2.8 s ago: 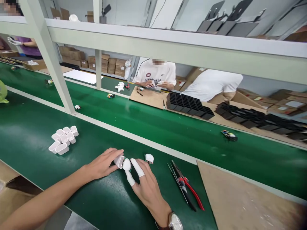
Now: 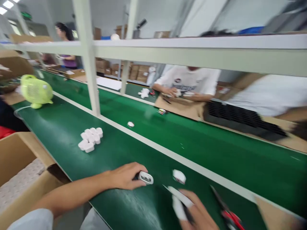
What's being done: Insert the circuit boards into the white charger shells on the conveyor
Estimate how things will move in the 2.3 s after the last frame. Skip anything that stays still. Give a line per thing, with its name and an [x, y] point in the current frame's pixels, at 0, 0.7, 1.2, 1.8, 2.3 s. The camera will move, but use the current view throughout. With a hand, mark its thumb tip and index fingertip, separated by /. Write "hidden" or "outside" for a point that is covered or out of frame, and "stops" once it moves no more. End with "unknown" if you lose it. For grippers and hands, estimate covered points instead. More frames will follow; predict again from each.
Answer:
white charger shell: [145, 178] [146, 178] [147, 179] [148, 178] [143, 165]
metal tweezers: [169, 190] [153, 179] [169, 176] [193, 189] [211, 215]
left hand: [147, 187]/[149, 175] [145, 182]/[147, 166] [146, 183]/[147, 178] [145, 182]/[150, 183] [143, 164]/[141, 161]
right hand: [174, 202]/[170, 191] [161, 186]/[156, 190] [181, 187]/[171, 181] [206, 206]/[199, 201] [162, 187]/[154, 176]

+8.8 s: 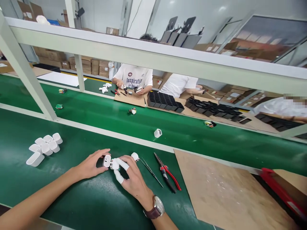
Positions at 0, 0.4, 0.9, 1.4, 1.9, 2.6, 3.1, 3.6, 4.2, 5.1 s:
white charger shell: [106, 161] [98, 166] [99, 165] [103, 162] [113, 164] [122, 122] [122, 129] stops
white charger shell: [35, 160] [35, 160] [35, 160] [35, 160] [35, 160] [35, 160] [35, 160] [35, 160] [35, 161] [108, 164]
circuit board with white pad: [135, 157] [135, 157] [135, 157] [135, 157] [135, 157] [135, 157] hidden hidden [120, 164] [121, 164]
circuit board with white pad: [115, 164] [110, 166] [107, 166] [107, 163] [107, 160] [111, 120] hidden hidden hidden hidden
circuit board with white pad: [59, 107] [59, 107] [59, 107] [59, 107] [59, 107] [59, 107] [96, 117] [102, 152] [101, 147] [101, 147]
left hand: [106, 166]/[110, 149] [104, 168]/[109, 151] [106, 171]/[109, 152] [105, 171]/[108, 161] [106, 163]/[105, 163] [111, 126]/[110, 119] [101, 117]/[99, 114] [108, 146]/[104, 146] [35, 157]/[30, 155] [111, 175]/[111, 151]
right hand: [119, 169]/[116, 160] [116, 170]/[112, 157] [112, 172]/[109, 159] [115, 167]/[115, 155] [127, 161]/[128, 150] [141, 163]/[135, 156] [126, 162]/[126, 157] unknown

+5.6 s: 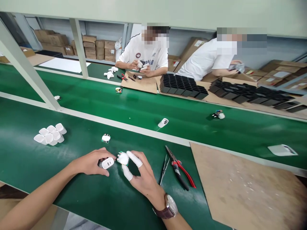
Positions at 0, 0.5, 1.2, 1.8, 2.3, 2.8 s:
white charger shell: [107, 163] [111, 161] [113, 164] [114, 164] [116, 163] [118, 162]
circuit board with white pad: [123, 158] [117, 163] [115, 163] [115, 162] [116, 163] [118, 162]
left hand: [112, 176]/[117, 156] [116, 166]/[117, 154] [118, 170]/[121, 160] [118, 170]/[123, 158] [113, 166]/[117, 163] [114, 167]/[117, 162]
right hand: [127, 165]/[127, 153] [122, 170]/[121, 154] [114, 173]/[113, 165] [115, 171]/[113, 163] [121, 166]/[117, 161] [123, 165]/[118, 158]

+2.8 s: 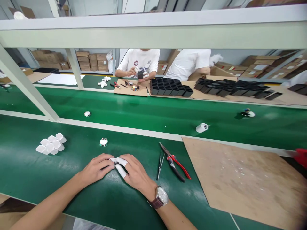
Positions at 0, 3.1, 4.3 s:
white charger shell: [114, 162] [191, 128] [191, 128]
white charger shell: [61, 137] [105, 158] [102, 159]
circuit board with white pad: [104, 142] [119, 150] [110, 160]
left hand: [112, 167]/[114, 163] [113, 168]/[111, 147] [112, 163]/[111, 153]
right hand: [120, 165]/[115, 158] [124, 156]/[122, 145] [117, 167]/[113, 155]

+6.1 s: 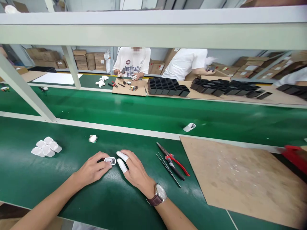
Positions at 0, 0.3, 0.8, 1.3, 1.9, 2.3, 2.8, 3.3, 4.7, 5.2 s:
white charger shell: [110, 161] [119, 151] [97, 115] stops
white charger shell: [55, 147] [55, 147] [55, 147] [64, 147] [110, 154] [110, 153] [107, 159] [110, 160] [111, 161] [112, 164]
circuit board with white pad: [93, 139] [93, 139] [93, 139] [96, 144] [119, 155] [121, 156] [116, 160] [114, 162] [113, 160] [114, 163]
left hand: [109, 166]/[111, 168] [110, 146]/[109, 145] [79, 117]/[77, 112] [65, 150]/[66, 151] [111, 160]/[115, 146] [111, 160]/[111, 144] [111, 163]/[115, 147] [110, 164]/[113, 145] [113, 165]/[114, 149] [112, 170]/[116, 151]
right hand: [121, 160]/[117, 151] [123, 157]/[119, 151] [118, 154]/[116, 147] [98, 147]/[98, 146] [124, 161]/[118, 148] [122, 162]/[120, 149] [120, 165]/[119, 154] [121, 167]/[117, 155] [115, 170]/[111, 161] [114, 172]/[111, 166]

